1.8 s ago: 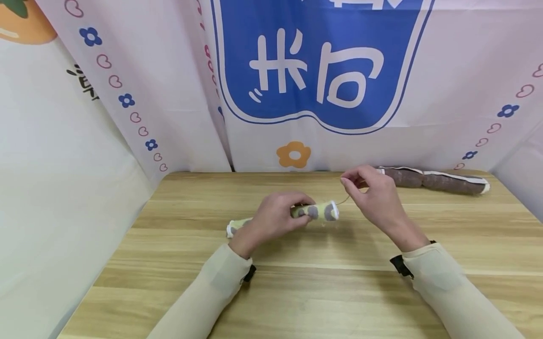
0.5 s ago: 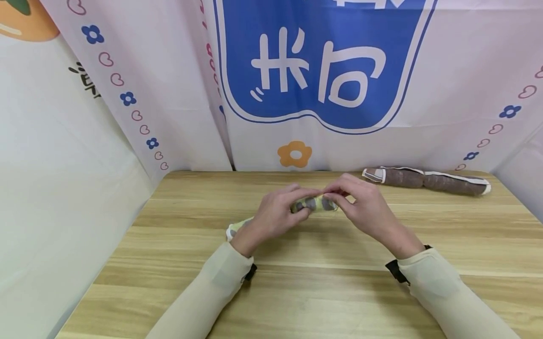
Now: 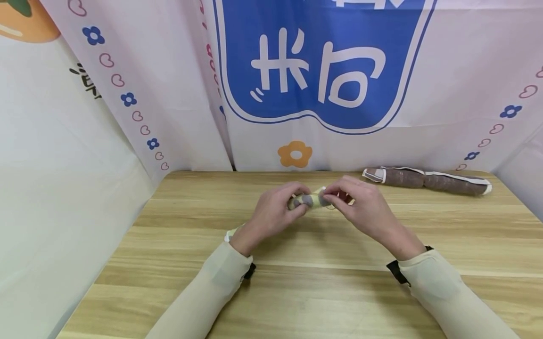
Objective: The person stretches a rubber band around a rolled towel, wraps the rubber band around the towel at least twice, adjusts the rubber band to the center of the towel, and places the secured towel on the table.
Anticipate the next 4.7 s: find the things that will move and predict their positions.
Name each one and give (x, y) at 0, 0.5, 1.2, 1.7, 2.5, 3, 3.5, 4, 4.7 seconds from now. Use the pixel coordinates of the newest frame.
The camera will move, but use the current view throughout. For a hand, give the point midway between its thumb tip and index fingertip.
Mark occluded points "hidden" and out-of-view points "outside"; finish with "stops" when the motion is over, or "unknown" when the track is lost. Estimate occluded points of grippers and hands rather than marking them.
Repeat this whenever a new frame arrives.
yellow and grey rolled towel: (299, 202) (293, 196) (284, 187) stops
thin yellow rubber band: (330, 205) (322, 198) (312, 191) (309, 190) (310, 197) (312, 199) (314, 197) (309, 197) (314, 193)
left hand: (301, 200) (297, 192) (286, 181) (287, 178) (283, 179) (287, 179) (289, 178) (287, 183) (287, 183)
right hand: (317, 198) (317, 198) (311, 201) (307, 206) (309, 213) (306, 218) (304, 217) (306, 221) (320, 182)

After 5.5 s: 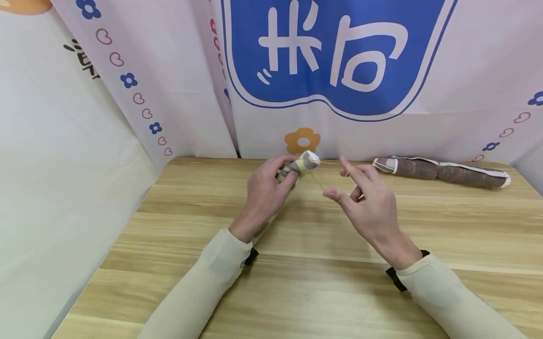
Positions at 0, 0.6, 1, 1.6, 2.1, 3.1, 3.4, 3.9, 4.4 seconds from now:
yellow and grey rolled towel: (285, 173) (288, 174) (287, 173) (289, 174) (294, 177) (298, 180) (298, 180) (301, 185) (301, 197)
thin yellow rubber band: (322, 180) (316, 192) (324, 183) (323, 179) (330, 179) (333, 179) (333, 180) (328, 182) (329, 192)
left hand: (290, 166) (292, 166) (290, 164) (292, 163) (300, 167) (304, 172) (305, 172) (310, 180) (314, 194)
right hand: (325, 176) (314, 195) (326, 169) (317, 177) (320, 178) (320, 183) (319, 183) (320, 182) (317, 189)

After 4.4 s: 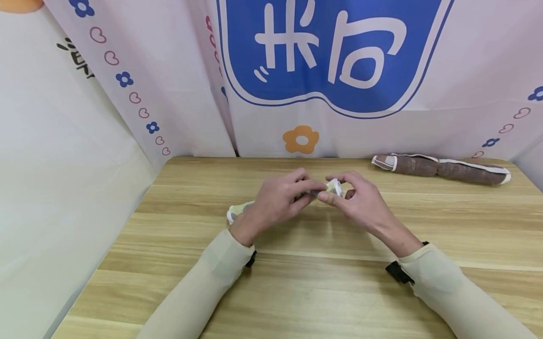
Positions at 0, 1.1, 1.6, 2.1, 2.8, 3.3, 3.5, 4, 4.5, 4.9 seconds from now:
yellow and grey rolled towel: (300, 196) (302, 197) (302, 197) (302, 194) (295, 184) (297, 185) (297, 185) (298, 188) (296, 189) (292, 201)
thin yellow rubber band: (327, 190) (327, 198) (328, 199) (326, 201) (316, 185) (317, 186) (318, 186) (319, 188) (317, 191) (316, 195)
left hand: (312, 192) (311, 196) (314, 195) (310, 190) (304, 177) (306, 177) (306, 177) (307, 178) (303, 174) (301, 174)
right hand: (315, 187) (313, 202) (314, 202) (311, 203) (313, 198) stops

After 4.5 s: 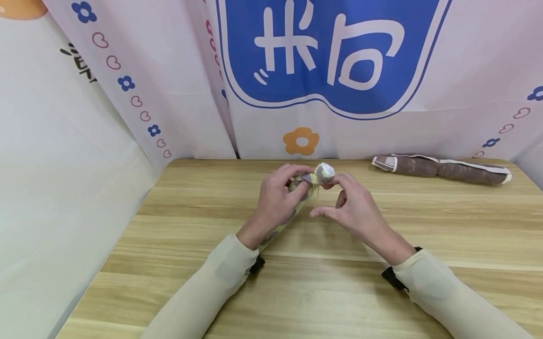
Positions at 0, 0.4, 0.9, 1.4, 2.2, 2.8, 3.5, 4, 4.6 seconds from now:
yellow and grey rolled towel: (296, 190) (293, 203) (289, 204) (289, 205) (288, 183) (287, 180) (286, 178) (286, 179) (296, 185)
thin yellow rubber band: (317, 192) (316, 196) (317, 193) (321, 191) (329, 185) (330, 180) (329, 175) (320, 189) (335, 176)
left hand: (303, 176) (301, 175) (296, 171) (298, 174) (296, 171) (293, 168) (291, 167) (291, 166) (305, 172)
right hand: (311, 200) (310, 200) (311, 220) (316, 206) (326, 173) (325, 169) (327, 172) (314, 185) (324, 179)

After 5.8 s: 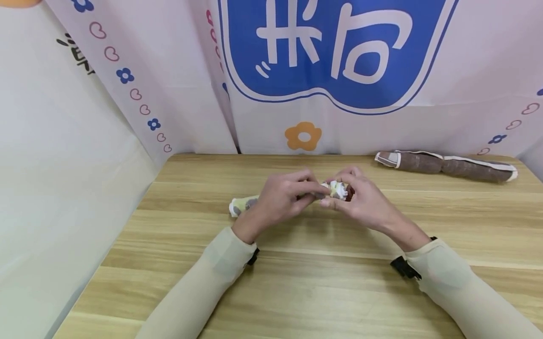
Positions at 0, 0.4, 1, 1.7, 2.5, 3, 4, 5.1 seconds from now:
thin yellow rubber band: (332, 192) (331, 195) (331, 196) (330, 197) (329, 198) (330, 195) (326, 189) (319, 183)
left hand: (317, 195) (316, 197) (317, 197) (317, 194) (314, 190) (316, 190) (313, 183) (304, 174)

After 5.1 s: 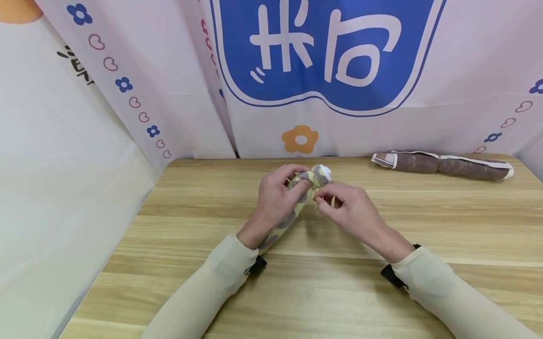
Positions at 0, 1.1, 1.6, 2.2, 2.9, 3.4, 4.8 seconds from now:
thin yellow rubber band: (316, 186) (312, 177) (314, 174) (319, 174) (323, 180) stops
left hand: (301, 176) (297, 172) (300, 172) (304, 175) (309, 180) stops
right hand: (310, 201) (313, 185) (316, 185) (320, 180) (321, 183) (330, 182) (325, 184)

